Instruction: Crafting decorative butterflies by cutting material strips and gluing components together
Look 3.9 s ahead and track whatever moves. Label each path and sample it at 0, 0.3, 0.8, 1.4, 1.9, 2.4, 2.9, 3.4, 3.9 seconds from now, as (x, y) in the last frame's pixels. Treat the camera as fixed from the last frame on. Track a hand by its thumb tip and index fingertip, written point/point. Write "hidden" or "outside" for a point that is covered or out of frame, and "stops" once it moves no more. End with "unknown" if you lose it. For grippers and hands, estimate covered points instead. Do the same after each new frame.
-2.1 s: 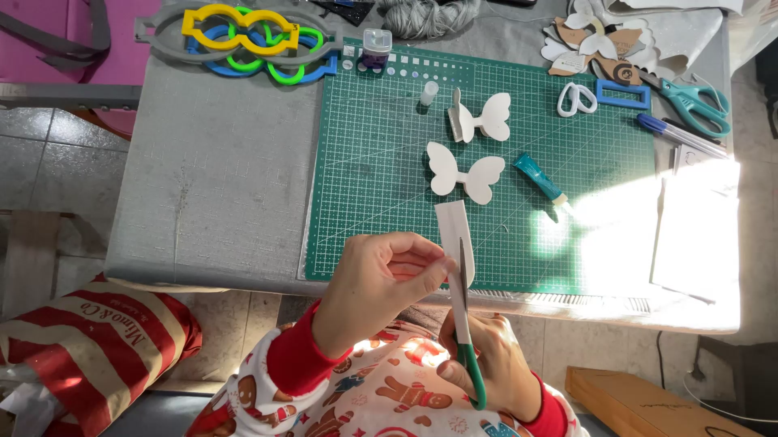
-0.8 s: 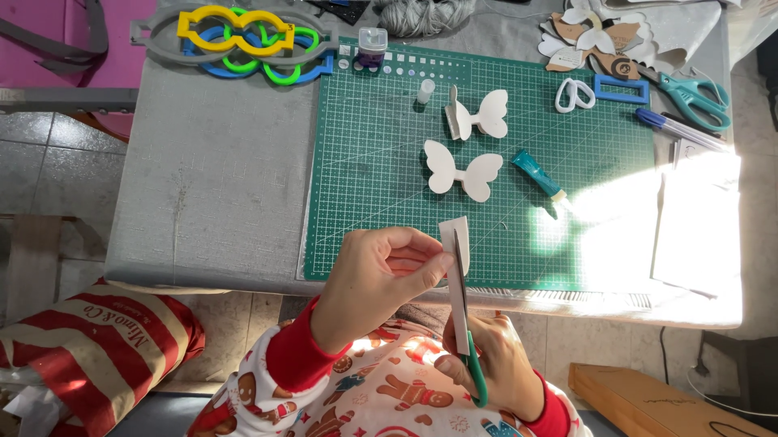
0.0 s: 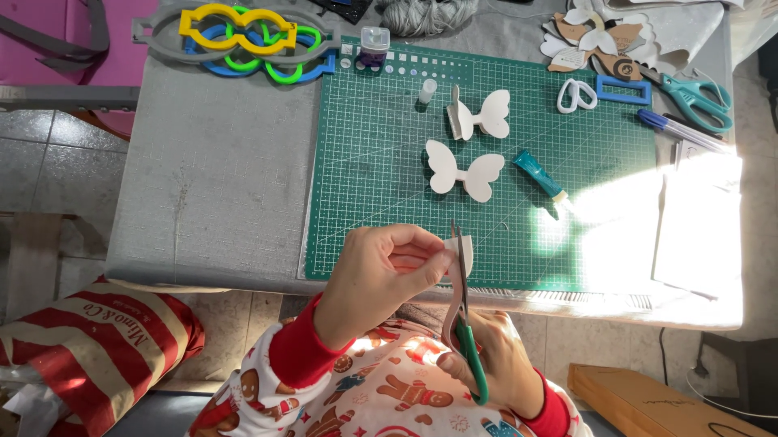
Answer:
green-handled scissors: (464, 320) (463, 318) (439, 279) (535, 298) (545, 293) (489, 263) (487, 270) (451, 316) (452, 316)
narrow white material strip: (456, 291) (453, 292) (420, 259) (368, 174) stops
narrow white material strip: hidden hidden (439, 229) (439, 229) (488, 221) (452, 220) (432, 234) (425, 226) (428, 223)
left hand: (450, 260)/(449, 259) (449, 259)/(449, 258) (418, 233)/(417, 237) (450, 186)/(432, 192) (467, 231)/(460, 226) (448, 227)/(440, 227) (434, 255)/(435, 255) (433, 250)/(433, 254) (438, 263)/(437, 264)
right hand: (443, 354)/(455, 352) (442, 353)/(456, 350) (415, 311)/(437, 313) (507, 331)/(515, 342) (506, 317)/(507, 319) (445, 281)/(451, 278) (457, 298)/(461, 309) (437, 358)/(445, 348) (432, 355)/(439, 346)

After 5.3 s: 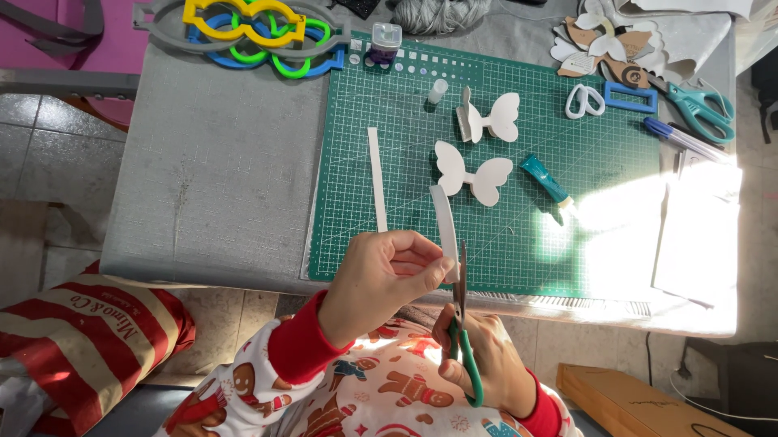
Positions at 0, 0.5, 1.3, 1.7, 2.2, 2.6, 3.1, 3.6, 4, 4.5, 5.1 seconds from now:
narrow white material strip: (446, 232) (448, 232) (451, 233) (451, 233) (452, 235) (455, 236) (454, 237) (455, 239) (456, 239) (456, 240) (461, 248)

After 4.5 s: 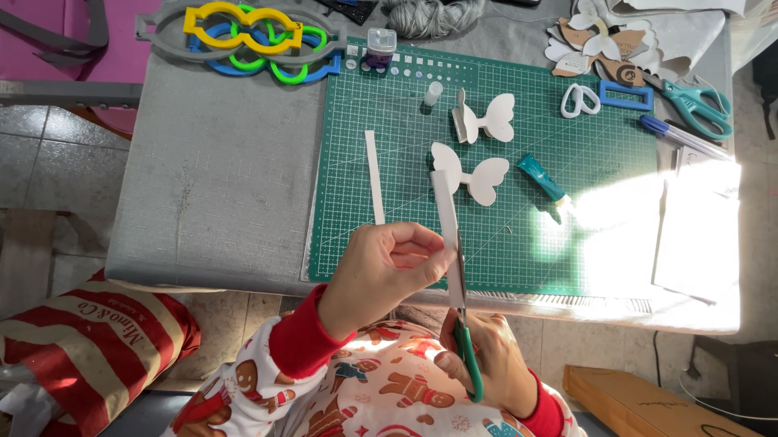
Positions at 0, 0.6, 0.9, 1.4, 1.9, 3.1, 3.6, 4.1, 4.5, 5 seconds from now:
green-handled scissors: (463, 319) (463, 318) (464, 318) (464, 318) (465, 317) (469, 315) (469, 315) (469, 312) (472, 310) (516, 274)
narrow white material strip: (450, 237) (455, 245) (455, 245) (454, 250) (456, 262) (461, 279) (461, 281) (464, 288) (464, 294) (463, 255)
left hand: (452, 259)/(446, 258) (451, 264)/(453, 261) (455, 262)/(453, 261) (452, 245)/(450, 241) (455, 259)/(452, 255) (458, 256)/(454, 251) (457, 240)/(454, 237) (463, 255)/(458, 252) (468, 264)/(464, 261) (465, 233)/(460, 236)
right hand: (442, 355)/(454, 354) (438, 352)/(447, 346) (440, 352)/(451, 349) (441, 352)/(452, 353) (438, 349)/(452, 348) (442, 347)/(452, 347) (443, 348)/(451, 347) (439, 343)/(455, 343) (447, 345)/(455, 340) (482, 301)/(483, 307)

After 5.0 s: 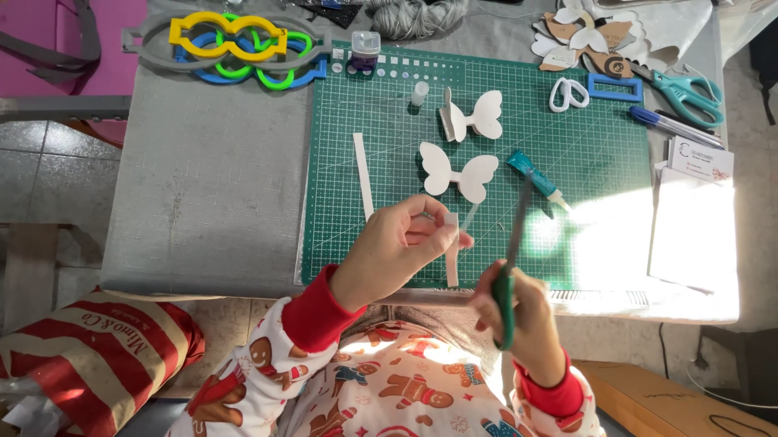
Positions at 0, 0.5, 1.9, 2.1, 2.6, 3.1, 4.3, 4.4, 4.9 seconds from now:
green-handled scissors: (508, 269) (496, 237) (448, 297) (449, 300) (452, 301) stops
narrow white material strip: (452, 252) (444, 252) (426, 190) (433, 208) (435, 208) (435, 208) (442, 208) stops
left hand: (453, 230)/(448, 233) (448, 248)/(446, 243) (434, 245)/(432, 243) (437, 253)/(435, 252) (438, 255)/(439, 254) (437, 255)/(442, 253) (443, 238)/(441, 236) stops
right hand: (475, 298)/(477, 304) (454, 273)/(457, 260) (427, 338)/(433, 323) (427, 341)/(433, 325) (429, 341)/(432, 326) (430, 339)/(439, 330) stops

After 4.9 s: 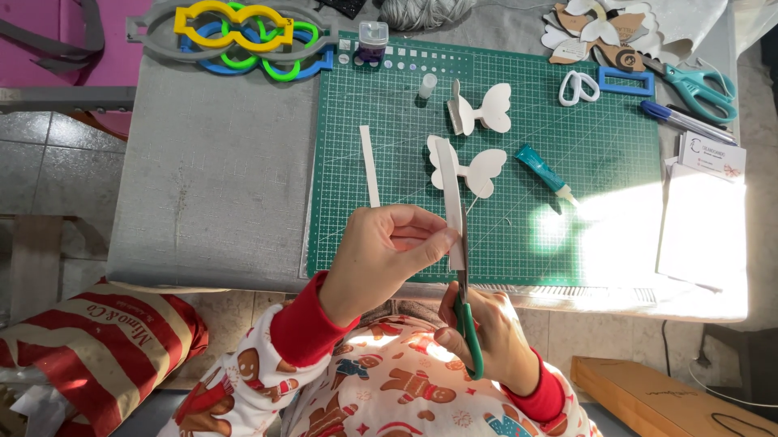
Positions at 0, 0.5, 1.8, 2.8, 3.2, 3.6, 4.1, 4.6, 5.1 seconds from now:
narrow white material strip: (452, 203) (454, 206) (457, 212) (462, 223) (463, 224) (461, 224) (463, 233) (462, 234) (463, 241)

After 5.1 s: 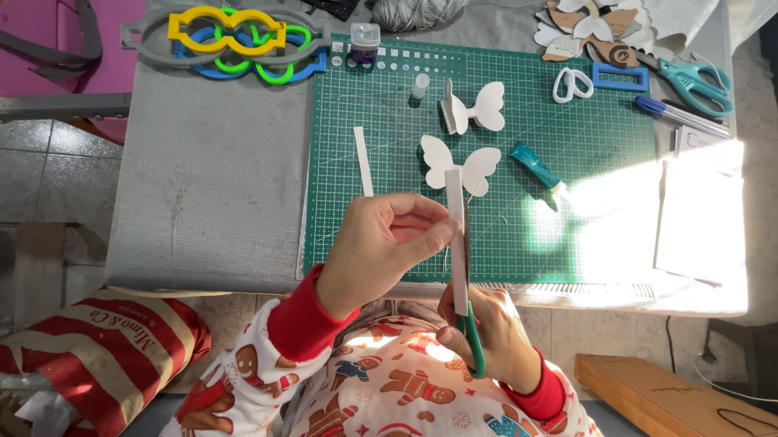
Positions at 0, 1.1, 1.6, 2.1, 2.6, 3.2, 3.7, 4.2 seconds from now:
green-handled scissors: (468, 295) (468, 294) (474, 292) (474, 293) (473, 289) (471, 283) (545, 268) (628, 228)
narrow white material strip: (457, 240) (459, 246) (465, 257) (466, 261) (463, 265) (459, 259) (429, 226) (313, 329)
left hand: (454, 229)/(452, 228) (453, 217)/(454, 215) (464, 233)/(459, 231) (464, 234)/(460, 235) (466, 232)/(461, 225) (464, 225)/(458, 225) (426, 218)/(425, 222) (298, 305)/(299, 311)
right hand: (441, 333)/(451, 325) (442, 330)/(455, 327) (445, 330)/(454, 321) (444, 327)/(458, 326) (448, 325)/(453, 317) (443, 314)/(458, 314) (550, 324)/(510, 315) (625, 259)/(645, 235)

